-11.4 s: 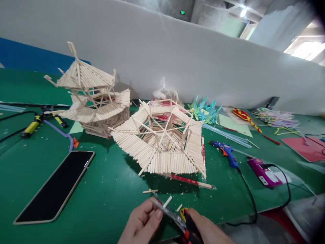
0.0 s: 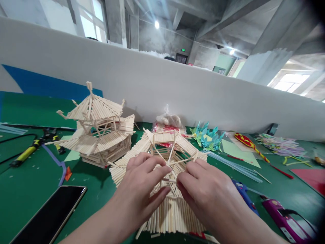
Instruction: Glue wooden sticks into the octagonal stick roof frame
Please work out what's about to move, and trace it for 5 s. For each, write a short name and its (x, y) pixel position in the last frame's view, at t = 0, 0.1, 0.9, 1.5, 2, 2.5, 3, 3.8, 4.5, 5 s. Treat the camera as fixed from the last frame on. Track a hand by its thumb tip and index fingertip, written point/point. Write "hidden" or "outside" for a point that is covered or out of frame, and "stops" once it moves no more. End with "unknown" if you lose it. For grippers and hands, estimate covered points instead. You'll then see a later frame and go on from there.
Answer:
thin wooden stick: (171, 180) (172, 182) (182, 179) (182, 177) (182, 176) (182, 176) (183, 177) (176, 178) stops
left hand: (166, 182)/(173, 175) (169, 179)/(175, 180) (171, 177)/(177, 183) (171, 176)/(176, 184) (171, 175)/(176, 183) (171, 175)/(176, 184) (171, 175)/(176, 183) (152, 182)/(160, 172) (149, 185)/(156, 173) unknown
right hand: (183, 179)/(186, 190) (182, 179)/(185, 190) (199, 184)/(188, 170) (196, 180)/(189, 175) (195, 179)/(190, 175) (195, 179)/(190, 176) (196, 179)/(190, 177) (206, 185)/(203, 185) (204, 182)/(200, 174) (222, 202)/(221, 191)

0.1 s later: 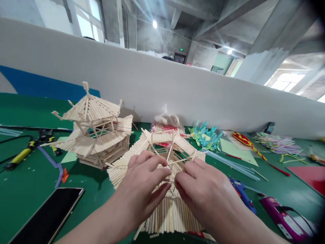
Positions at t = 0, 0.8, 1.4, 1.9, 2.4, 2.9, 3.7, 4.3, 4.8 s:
thin wooden stick: (170, 182) (180, 179) (180, 177) (180, 176) (181, 176) (181, 176) (174, 178) stops
left hand: (167, 179)/(173, 180) (169, 177)/(175, 183) (169, 176)/(174, 184) (169, 175)/(174, 183) (169, 175)/(174, 184) (169, 175)/(174, 183) (150, 183)/(158, 173) (147, 185)/(154, 174) unknown
right hand: (180, 179)/(183, 190) (197, 183)/(186, 170) (194, 179)/(187, 175) (193, 179)/(188, 175) (194, 179)/(188, 176) (194, 179)/(188, 176) (204, 184)/(201, 184) (202, 181)/(198, 174) (220, 201)/(219, 190)

